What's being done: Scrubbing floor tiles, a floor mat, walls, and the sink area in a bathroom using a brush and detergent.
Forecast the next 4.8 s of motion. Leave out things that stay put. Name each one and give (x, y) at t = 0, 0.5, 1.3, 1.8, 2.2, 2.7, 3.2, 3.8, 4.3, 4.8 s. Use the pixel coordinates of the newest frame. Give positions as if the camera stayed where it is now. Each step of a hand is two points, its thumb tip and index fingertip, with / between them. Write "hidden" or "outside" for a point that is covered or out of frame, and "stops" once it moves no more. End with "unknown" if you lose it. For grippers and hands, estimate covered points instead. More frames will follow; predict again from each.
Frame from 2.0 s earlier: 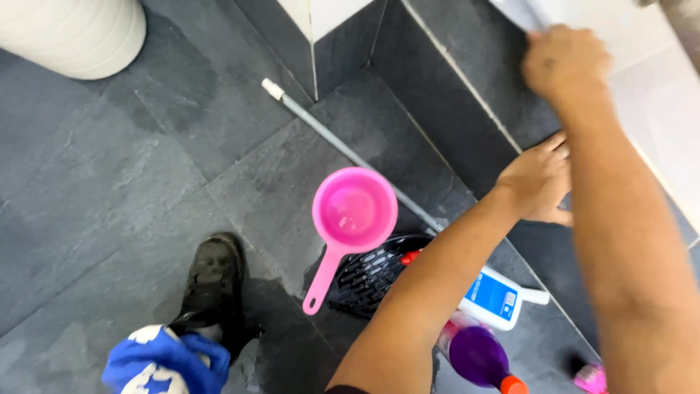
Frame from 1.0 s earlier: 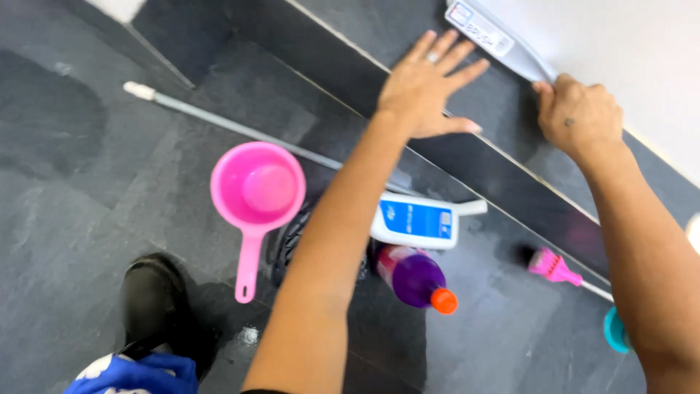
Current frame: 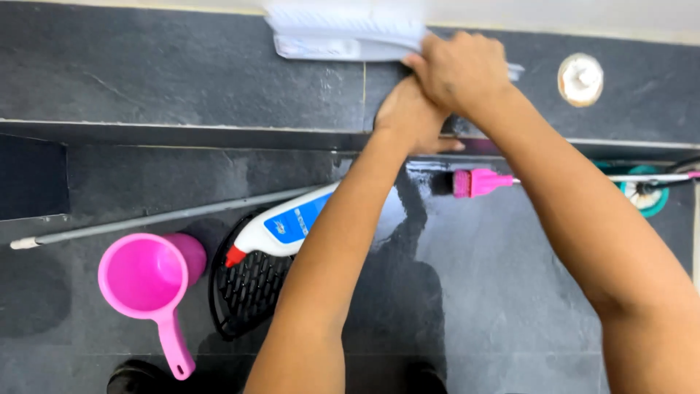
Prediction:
white hand scrub brush: (374, 43) (523, 59) (514, 60) (431, 53) (522, 62) (447, 52) (513, 52) (399, 41) (525, 52) (560, 57)
left hand: (457, 149)/(445, 99) (457, 149)/(480, 85) (460, 148)/(479, 93) (463, 151)/(481, 95) (461, 150)/(480, 94) (462, 149)/(479, 93) (460, 148)/(482, 92) (461, 147)/(475, 96) (465, 148)/(491, 92) (471, 144)/(494, 87)
right hand: (413, 61)/(441, 58) (547, 72)/(574, 74) (543, 75)/(566, 72) (466, 62)/(493, 61) (553, 78)/(579, 77) (476, 65)/(502, 67) (548, 72)/(575, 75) (428, 59)/(461, 61) (552, 71)/(580, 80) (597, 70)/(626, 76)

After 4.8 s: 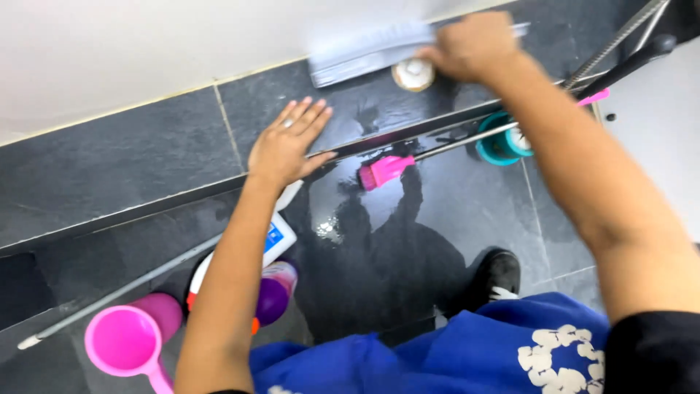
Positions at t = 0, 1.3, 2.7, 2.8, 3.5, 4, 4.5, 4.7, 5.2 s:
white hand scrub brush: (392, 50) (425, 42) (652, 15) (650, 41) (634, 24) outside (585, 19) (632, 59) (634, 2)
left hand: (334, 155)/(329, 105) (482, 112)/(476, 72) (485, 104)/(467, 72) (491, 83)/(483, 40) (511, 107)/(513, 21) (496, 107)/(505, 28) (507, 103)/(518, 19) (522, 99)/(532, 19) (555, 88)/(577, 20)
right hand: (422, 54)/(453, 47) (455, 41)/(478, 41) outside outside (672, 44)/(682, 55) outside (626, 35)/(630, 46) (656, 86)/(645, 80) (627, 17)/(643, 9)

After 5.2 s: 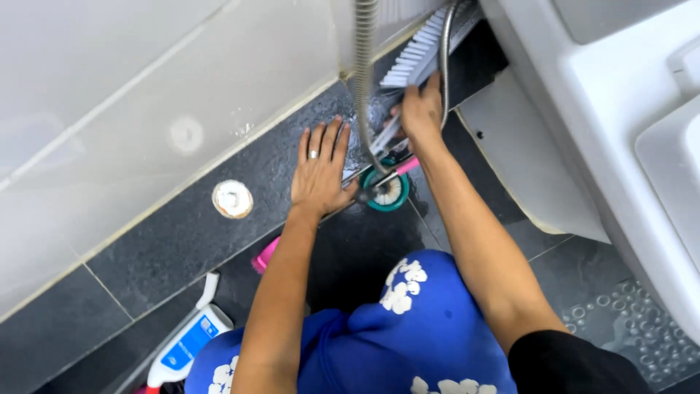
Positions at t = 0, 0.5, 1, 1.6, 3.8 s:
white hand scrub brush: (420, 68) (414, 55) (379, 64) (364, 80) (461, 154)
left hand: (358, 183)/(347, 126) (352, 185)/(341, 135) (350, 181)/(349, 162) (347, 184)/(345, 169) (360, 185)/(366, 159)
right hand: (413, 88)/(437, 66) (381, 78)/(424, 63) (395, 46)/(413, 38) (387, 54)/(410, 43) (466, 172)/(467, 146)

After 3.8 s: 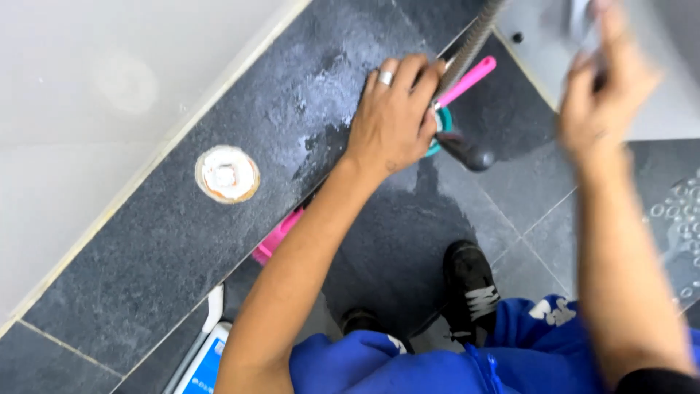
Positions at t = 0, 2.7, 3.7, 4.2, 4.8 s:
white hand scrub brush: (583, 24) hidden (504, 71) (501, 63) (532, 64)
left hand: (429, 110)/(440, 63) (439, 82)/(451, 44) (453, 99)/(472, 58) (446, 99)/(456, 68) (445, 95)/(453, 73)

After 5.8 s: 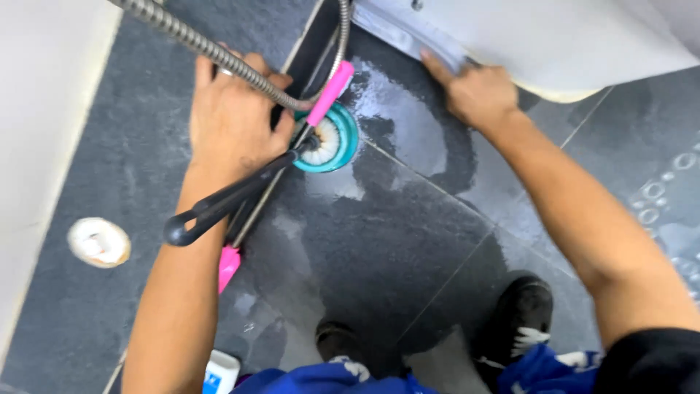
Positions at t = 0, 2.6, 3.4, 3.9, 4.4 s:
white hand scrub brush: (413, 35) (539, 154) (581, 160) (668, 151) (678, 110)
left hand: (282, 106)/(275, 83) outside outside outside outside
right hand: (456, 82)/(425, 49) (524, 172)/(549, 153) (614, 91)/(614, 85) (670, 89)/(650, 83) (690, 115)/(694, 89)

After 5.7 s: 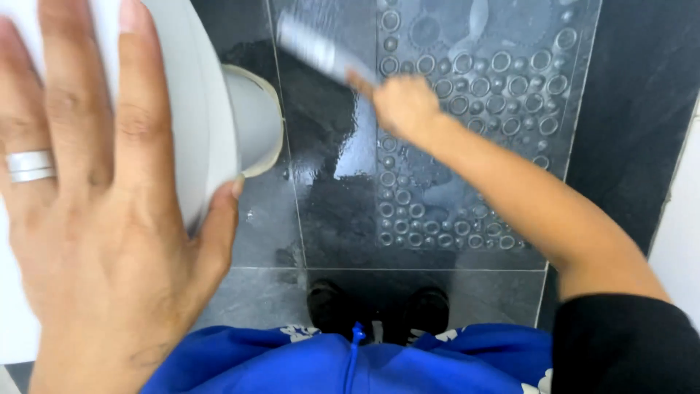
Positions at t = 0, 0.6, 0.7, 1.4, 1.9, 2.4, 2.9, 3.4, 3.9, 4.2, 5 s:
white hand scrub brush: (339, 62) (533, 125) (521, 195) (419, 187) (426, 154) (481, 195) (542, 242) (566, 262) (446, 228) (412, 155) (338, 30)
translucent suction-cup bath mat: (472, 93) (472, 93) (472, 93) (472, 93) (472, 93) (472, 93) (446, 182) (321, 171) (300, 222) (298, 239) (307, 210)
left hand: (224, 185)/(127, 20) (441, 253)/(455, 220) (424, 217)/(397, 171) (398, 219)/(371, 200) (401, 222)/(370, 206) (425, 259)/(431, 221) (450, 223)/(458, 210) (286, 200)/(288, 185) (206, 293)/(232, 272) (318, 239)/(336, 216) (390, 125)/(358, 93)
right hand: (392, 107)/(350, 70) (528, 178)/(540, 142) (514, 258)/(523, 227) (448, 235)/(428, 202) (446, 205)/(436, 170) unknown

